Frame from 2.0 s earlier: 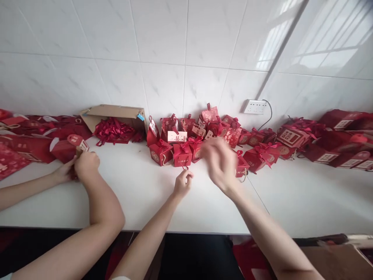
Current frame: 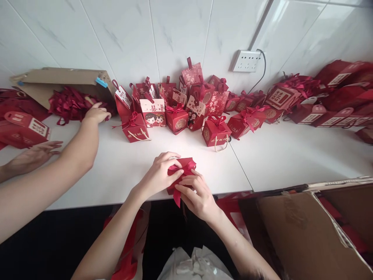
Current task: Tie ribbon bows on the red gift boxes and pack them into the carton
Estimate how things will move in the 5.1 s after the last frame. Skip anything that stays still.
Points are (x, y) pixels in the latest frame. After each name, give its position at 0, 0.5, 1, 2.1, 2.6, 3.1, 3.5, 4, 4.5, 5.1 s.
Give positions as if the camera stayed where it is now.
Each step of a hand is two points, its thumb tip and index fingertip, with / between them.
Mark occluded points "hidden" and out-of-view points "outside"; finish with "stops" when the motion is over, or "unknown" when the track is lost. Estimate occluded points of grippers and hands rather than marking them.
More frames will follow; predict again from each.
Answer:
red gift box with ribbon bow: (182, 174) (183, 174) (185, 174) (189, 176) (189, 177) (189, 176) (193, 180) (201, 175) (233, 172) outside
left hand: (182, 169)/(182, 170) (182, 168)/(181, 172) (184, 168)/(183, 171) (189, 169)/(187, 165) (177, 164)/(172, 176) (175, 167)/(172, 178) (181, 167)/(180, 172) (205, 192)/(205, 192) (184, 162)/(183, 169) (323, 226)/(341, 213)
right hand: (181, 190)/(173, 187) (177, 196)/(169, 194) (199, 174)/(206, 187) (213, 168)/(215, 177) (197, 160)/(202, 171) (202, 162)/(207, 174) (202, 197)/(204, 159) (200, 191)/(218, 160) (234, 192)/(258, 164) outside

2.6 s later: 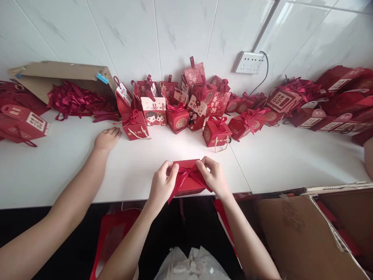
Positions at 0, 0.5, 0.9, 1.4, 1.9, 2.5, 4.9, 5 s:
red gift box with ribbon bow: (188, 177) (188, 177) (192, 180) (201, 176) (232, 174) outside hidden hidden
red gift box with ribbon bow: (136, 126) (136, 126) (136, 126) (136, 126) (136, 126) (136, 126) (136, 126) (141, 131)
left hand: (177, 164)/(171, 176) (175, 167)/(172, 178) (181, 168)/(180, 172) (205, 194)/(205, 193) (184, 163)/(183, 169) (320, 231)/(338, 218) (132, 122)/(129, 118) (142, 126)/(137, 121)
right hand: (197, 161)/(202, 172) (202, 163)/(206, 175) (201, 198)/(204, 160) (200, 192)/(218, 161) (233, 194)/(258, 167) outside unknown

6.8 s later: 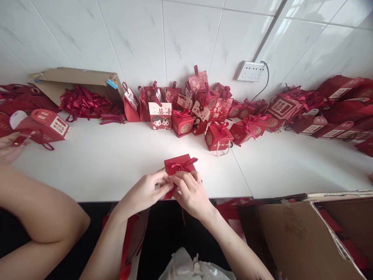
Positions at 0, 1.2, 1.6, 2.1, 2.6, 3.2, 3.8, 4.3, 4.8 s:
red gift box with ribbon bow: (180, 171) (186, 173) (185, 173) (182, 174) (181, 175) (182, 176) (183, 176) (184, 177) (182, 180)
left hand: (172, 182)/(169, 189) (183, 166)/(183, 167) (180, 164)/(179, 158) (175, 164)/(174, 167) (172, 165)/(168, 173) (173, 165)/(171, 169) (170, 167)/(169, 168) (172, 169)/(172, 170) (171, 167)/(168, 178)
right hand: (172, 187)/(166, 176) (196, 178)/(200, 189) (213, 164)/(209, 176) (191, 155)/(199, 165) (193, 161)/(195, 170) (193, 164)/(196, 173) (195, 164)/(197, 174) (195, 165)/(197, 176) (191, 167)/(197, 179)

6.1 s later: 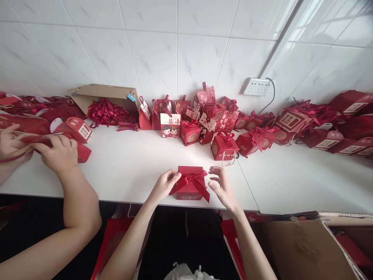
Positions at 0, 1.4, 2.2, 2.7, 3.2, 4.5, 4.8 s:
red gift box with ribbon bow: (191, 184) outside outside hidden hidden hidden hidden
red gift box with ribbon bow: (224, 147) (224, 147) (224, 147) (224, 147) (224, 147) (187, 181) (190, 180)
left hand: (181, 172)/(176, 181) (360, 276)/(363, 265) outside/(363, 278) outside (261, 224)/(270, 213) (178, 178)/(172, 190) (183, 172)/(185, 174)

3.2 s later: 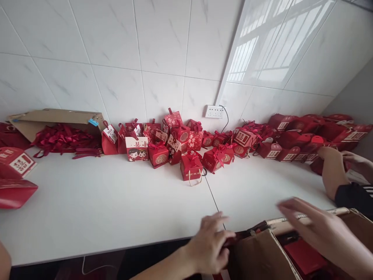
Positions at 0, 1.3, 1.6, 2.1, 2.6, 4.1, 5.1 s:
red gift box with ribbon bow: (191, 166) (148, 214) (152, 212) (152, 212) (153, 213) (185, 205) hidden
left hand: (227, 251)/(234, 236) (132, 213)/(125, 229) (138, 205)/(142, 206) (150, 205)/(148, 209) (137, 203)/(132, 213) (179, 241)/(169, 257) outside
right hand: (278, 211)/(276, 212) (138, 234)/(139, 214) (144, 227)/(137, 226) (142, 260)/(135, 250) (158, 199)/(166, 208) (181, 225)/(200, 204) unknown

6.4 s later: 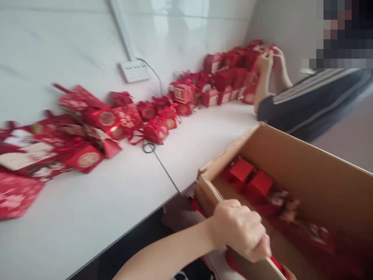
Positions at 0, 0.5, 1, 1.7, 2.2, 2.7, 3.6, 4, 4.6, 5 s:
red floral triangular gift box with ribbon loop: (17, 194) (17, 194) (30, 193) (109, 213) (106, 215) (106, 216) (104, 217) (110, 214) (189, 203) (181, 215)
left hand: (264, 236)/(250, 236) (193, 190)/(185, 190) outside (42, 242)/(52, 229) (37, 227)/(54, 215) (43, 230)/(54, 210) (39, 230)/(24, 206) (32, 229)/(39, 212) (151, 256)/(139, 212) outside/(135, 224)

